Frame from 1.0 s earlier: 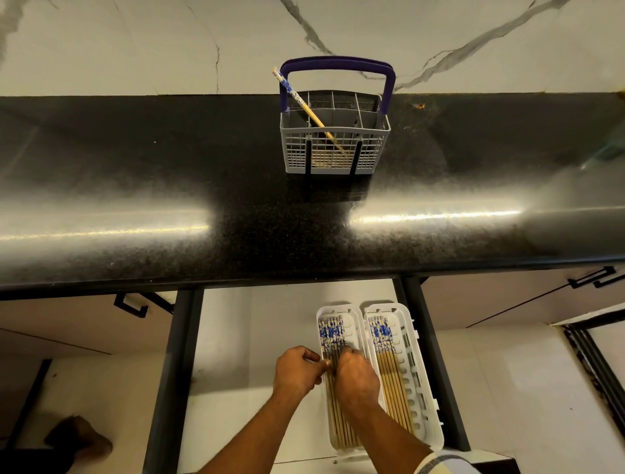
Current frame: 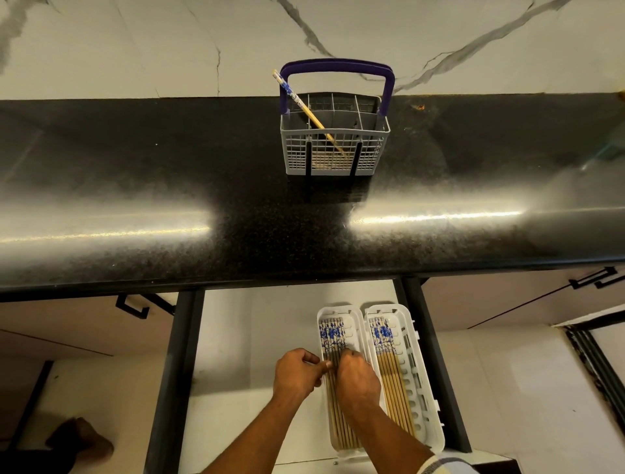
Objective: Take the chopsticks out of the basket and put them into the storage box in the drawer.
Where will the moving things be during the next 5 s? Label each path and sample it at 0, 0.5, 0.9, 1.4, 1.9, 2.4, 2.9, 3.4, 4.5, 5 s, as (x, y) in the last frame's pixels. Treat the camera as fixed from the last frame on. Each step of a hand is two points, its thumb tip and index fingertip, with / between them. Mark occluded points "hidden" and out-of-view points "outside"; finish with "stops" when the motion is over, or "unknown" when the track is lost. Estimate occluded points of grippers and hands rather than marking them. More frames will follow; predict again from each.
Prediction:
pair of wooden chopsticks with blue-and-white tops: (311, 114) (311, 114) (311, 114) (309, 113) (307, 54) outside outside (367, 337) (341, 388) (341, 389)
left hand: (332, 364)/(320, 365) (314, 265)/(308, 278) (295, 97)/(295, 112) (285, 79)/(288, 86) outside unknown
right hand: (339, 365)/(343, 351) (328, 303)/(338, 292) (332, 123)/(334, 132) (350, 110)/(345, 116) (356, 91)/(357, 86) outside outside (366, 332)/(361, 340) (351, 369)/(353, 364) (349, 371)/(351, 365)

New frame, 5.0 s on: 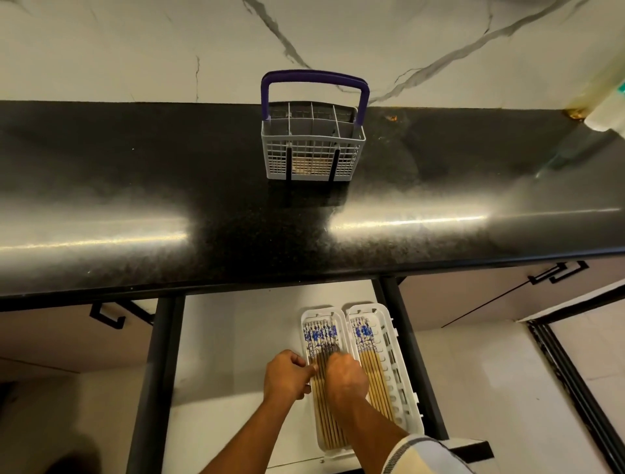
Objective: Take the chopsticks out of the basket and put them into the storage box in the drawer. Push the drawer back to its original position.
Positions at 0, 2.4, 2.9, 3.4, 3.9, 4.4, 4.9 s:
kitchen drawer with white interior and black handle: (283, 383) (295, 374) (291, 349) (286, 319) (284, 300) (281, 292) (280, 294)
left hand: (315, 367)/(304, 368) outside/(253, 461) (246, 414)/(252, 391) (245, 350)/(238, 319) (240, 310)/(237, 249) (230, 303)/(237, 250) (263, 291)/(237, 251)
right hand: (332, 370)/(334, 364) outside/(457, 441) (445, 401)/(440, 381) (421, 330)/(419, 304) (405, 278)/(409, 247) (401, 284)/(407, 247) (381, 289)/(403, 247)

